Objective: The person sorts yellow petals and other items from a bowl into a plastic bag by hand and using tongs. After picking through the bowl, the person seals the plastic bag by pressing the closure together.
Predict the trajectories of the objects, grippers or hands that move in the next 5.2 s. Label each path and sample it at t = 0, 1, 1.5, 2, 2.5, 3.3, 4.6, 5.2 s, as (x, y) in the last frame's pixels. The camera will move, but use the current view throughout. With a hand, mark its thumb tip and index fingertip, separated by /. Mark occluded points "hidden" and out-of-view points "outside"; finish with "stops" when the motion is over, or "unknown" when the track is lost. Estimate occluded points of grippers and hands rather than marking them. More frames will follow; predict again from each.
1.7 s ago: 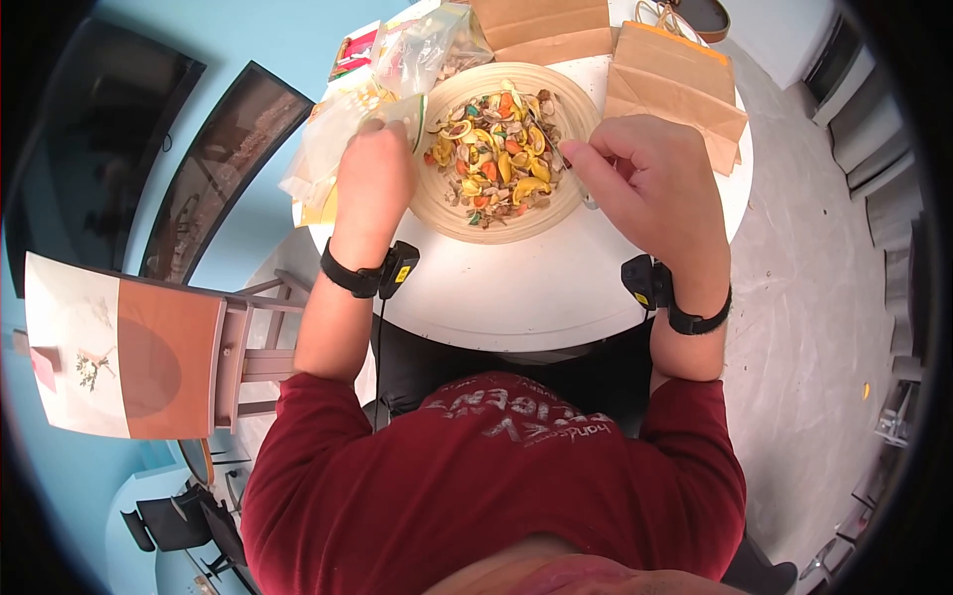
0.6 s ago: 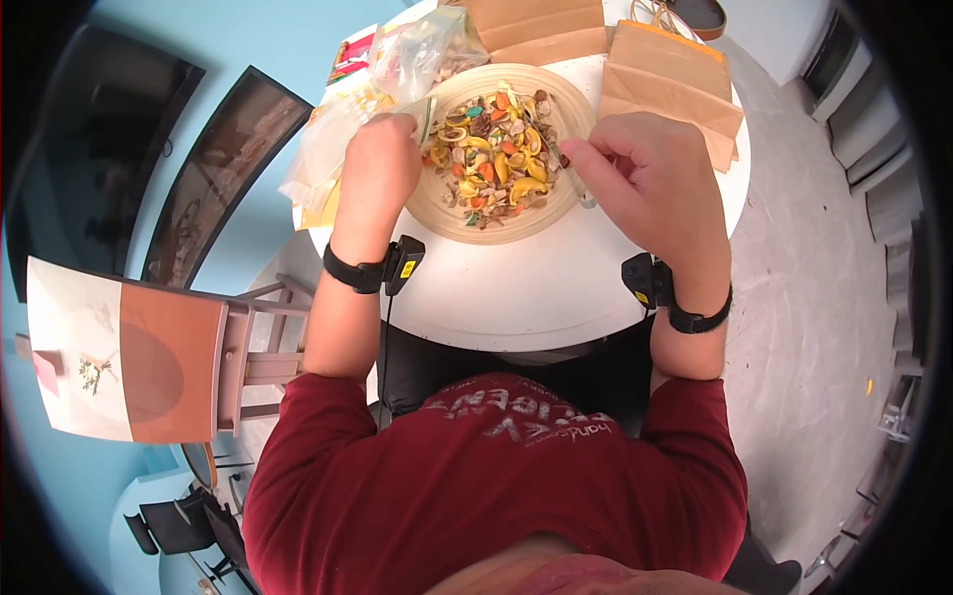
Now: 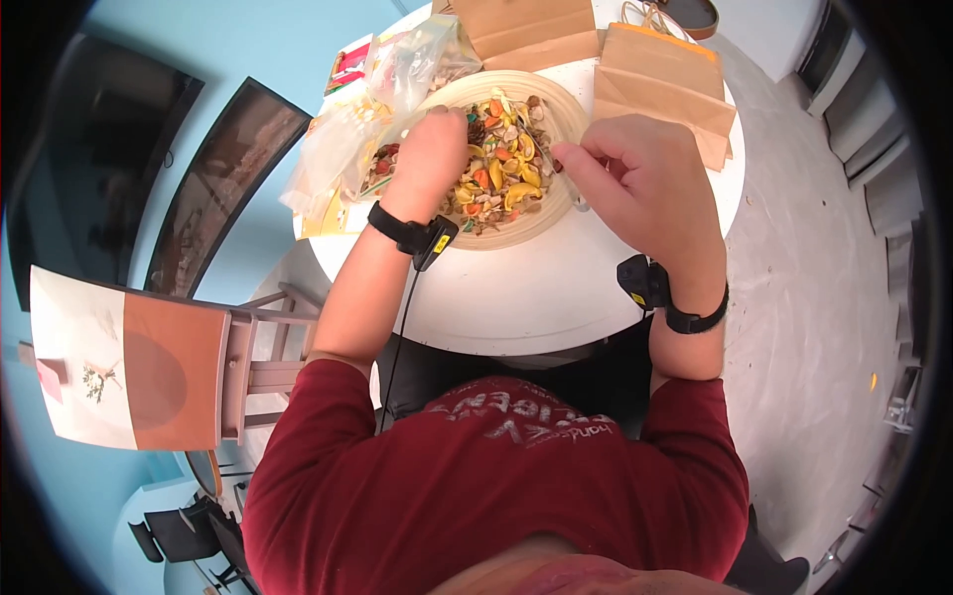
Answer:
clear zip bag with orange dots: (380, 152) (372, 151) (365, 148) (369, 148) (367, 150) (354, 135) (341, 134) (341, 134)
left hand: (452, 136)/(454, 133) (439, 143)/(444, 139) (433, 135)/(437, 125) (435, 148)/(445, 141) (435, 142)/(438, 140) (374, 159)/(371, 163) (415, 155)/(419, 147) (424, 141)/(418, 138)

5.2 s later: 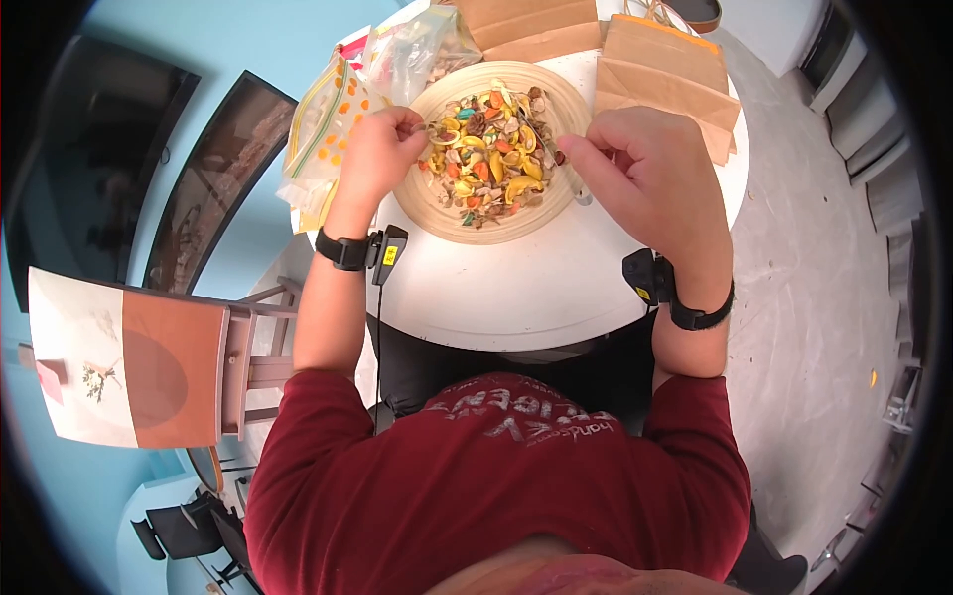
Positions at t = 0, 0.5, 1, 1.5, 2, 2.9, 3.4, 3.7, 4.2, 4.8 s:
teal dried piece: (466, 113) (466, 113) (466, 113) (457, 94) hidden hidden hidden hidden hidden hidden
left hand: (422, 133)/(416, 130) (311, 102)/(304, 95) (450, 114)/(452, 101) (452, 99)/(452, 89) (446, 108)/(447, 100) (457, 99)/(453, 97) (466, 106)/(460, 99) (395, 77)/(384, 71) (312, 93)/(306, 88) (512, 124)/(497, 116)
right hand: (570, 142)/(607, 166) (568, 148)/(605, 170) (572, 144)/(609, 169) (595, 141)/(626, 156) (593, 140)/(635, 166) (586, 139)/(625, 165) (587, 138)/(627, 164) (584, 138)/(624, 165) (577, 143)/(613, 167) (600, 136)/(628, 153)

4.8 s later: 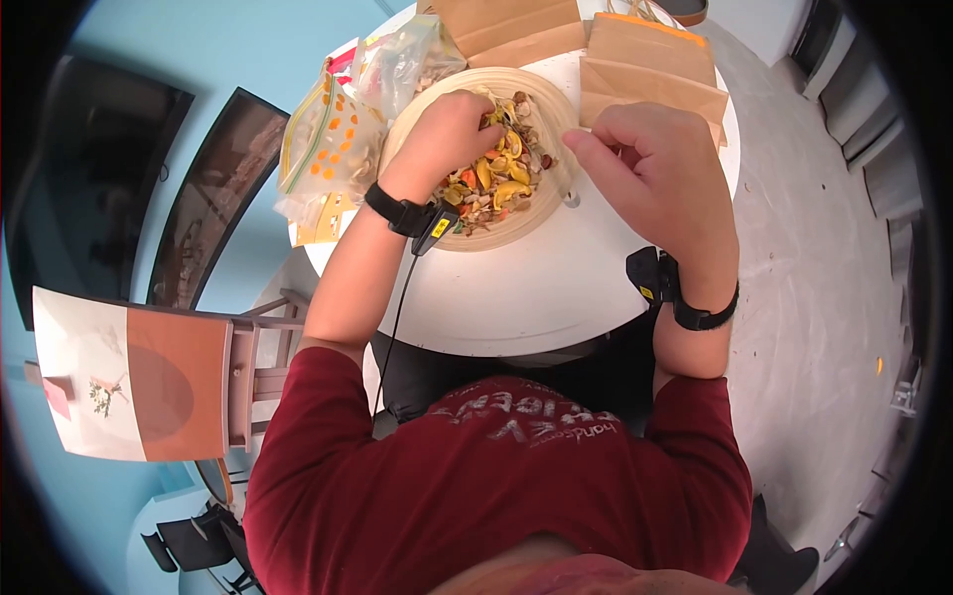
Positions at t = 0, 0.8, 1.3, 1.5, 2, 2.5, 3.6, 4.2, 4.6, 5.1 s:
left hand: (498, 130)/(482, 123) (456, 123)/(453, 116) (439, 116)/(438, 111) (356, 97)/(357, 92) (310, 114)/(304, 107) (322, 115)/(313, 105) (280, 122)/(273, 119) (417, 166)/(420, 159) (391, 145)/(388, 147) (293, 125)/(287, 122)
right hand: (576, 138)/(606, 153) (574, 136)/(616, 164) (568, 136)/(600, 148) (565, 135)/(597, 151) (549, 138)/(582, 158) (553, 135)/(588, 154) (554, 139)/(589, 159) (564, 140)/(597, 161) (564, 138)/(599, 156) (558, 141)/(592, 162)

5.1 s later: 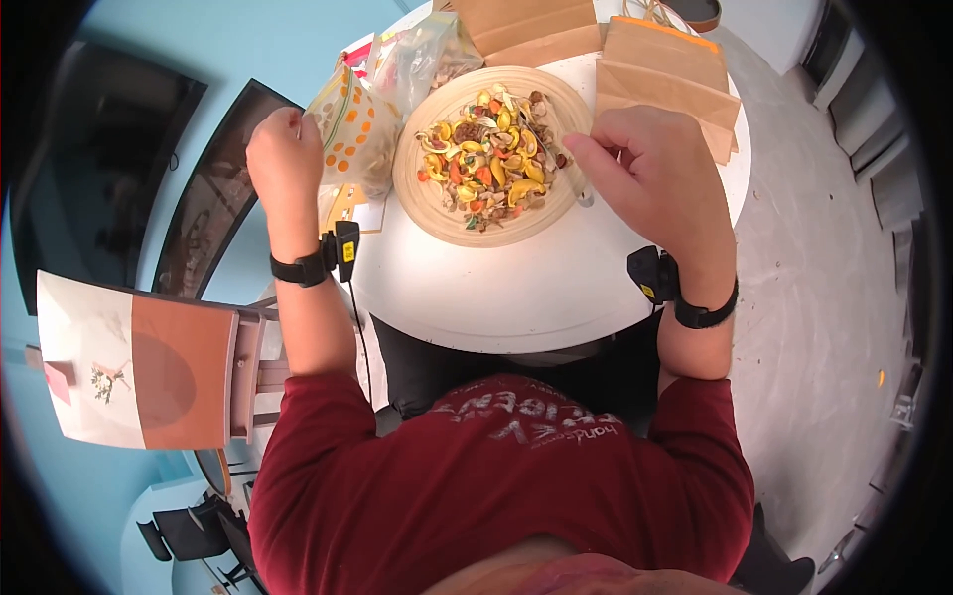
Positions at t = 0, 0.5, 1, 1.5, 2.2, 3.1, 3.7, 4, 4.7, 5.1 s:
left hand: (310, 115)/(303, 113) (431, 140)/(430, 137) (428, 145)/(427, 143) (450, 137)/(446, 134) (500, 157)/(500, 138) (421, 118)/(417, 107) (317, 108)/(311, 99) (319, 105)/(312, 100) (503, 153)/(496, 137) (497, 145)/(491, 135)
right hand: (578, 139)/(610, 162) (590, 136)/(624, 159) (592, 133)/(627, 159) (591, 133)/(626, 159) (598, 134)/(634, 162) (589, 136)/(627, 162) (580, 140)/(613, 163) (584, 135)/(620, 162) (606, 136)/(638, 160) (599, 134)/(632, 152)

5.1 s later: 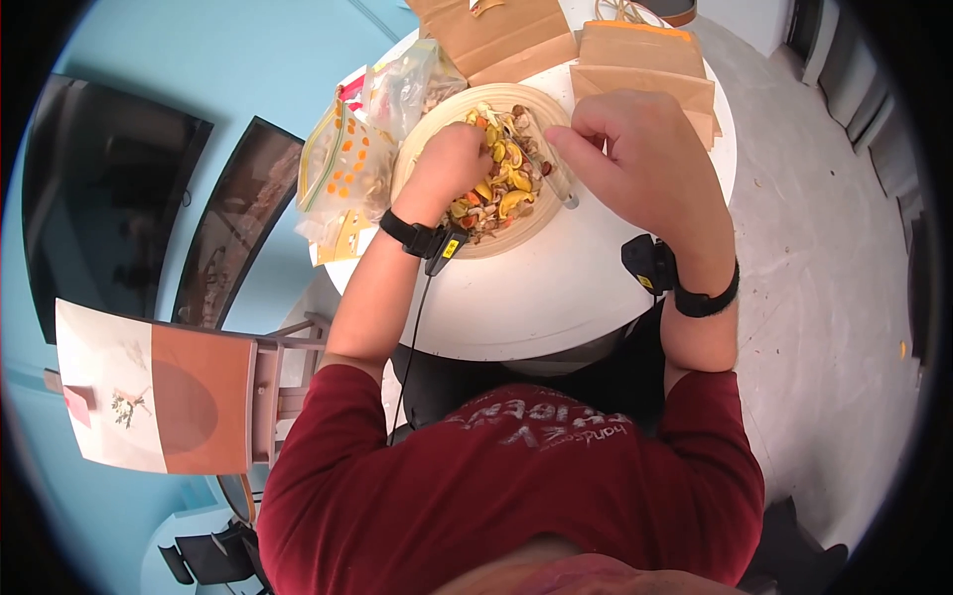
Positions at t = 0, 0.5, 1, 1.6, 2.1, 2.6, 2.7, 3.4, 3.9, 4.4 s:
small green dried piece: hidden hidden (423, 151) (373, 197) (350, 208) (306, 151) (298, 141) hidden hidden hidden
tan dried petal: hidden hidden hidden (370, 182) (347, 198) (307, 150) (299, 141) hidden hidden hidden
left hand: (484, 160)/(478, 152) (451, 140)/(448, 141) (410, 141)/(421, 137) (337, 174)/(375, 158) (313, 183)/(352, 164) (335, 187)/(380, 175) (343, 190)/(388, 180) (285, 202)/(290, 194) (289, 199)/(298, 199) (298, 191)/(303, 195)
right hand: (556, 131)/(593, 145) (528, 136)/(563, 150) (518, 163)/(541, 163) (371, 194)/(355, 176) (357, 198)/(346, 193) (315, 160)/(312, 156) (304, 147)/(302, 141) (479, 141)/(471, 132) (476, 149)/(468, 142) (464, 132)/(464, 128)

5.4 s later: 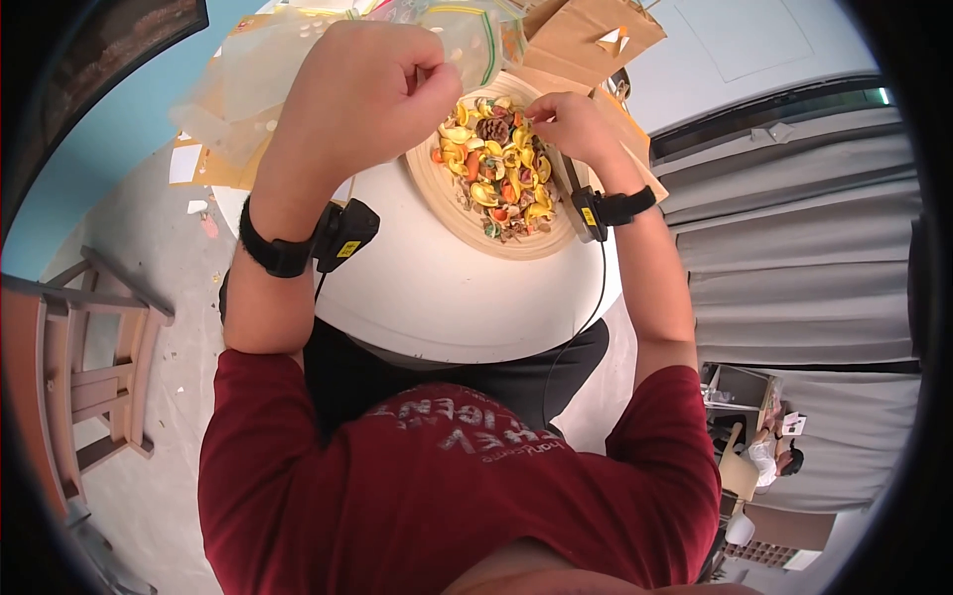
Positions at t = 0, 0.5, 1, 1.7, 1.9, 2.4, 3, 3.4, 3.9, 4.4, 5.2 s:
right hand: (537, 123)/(533, 112) (513, 123)/(505, 112) (506, 124)/(495, 110) (517, 123)/(513, 108) (529, 88)/(529, 77) (550, 68)/(551, 60) (523, 120)/(526, 111) (538, 58)/(536, 60) (548, 72)/(549, 67) (555, 113)/(559, 110) (537, 37)/(531, 25)

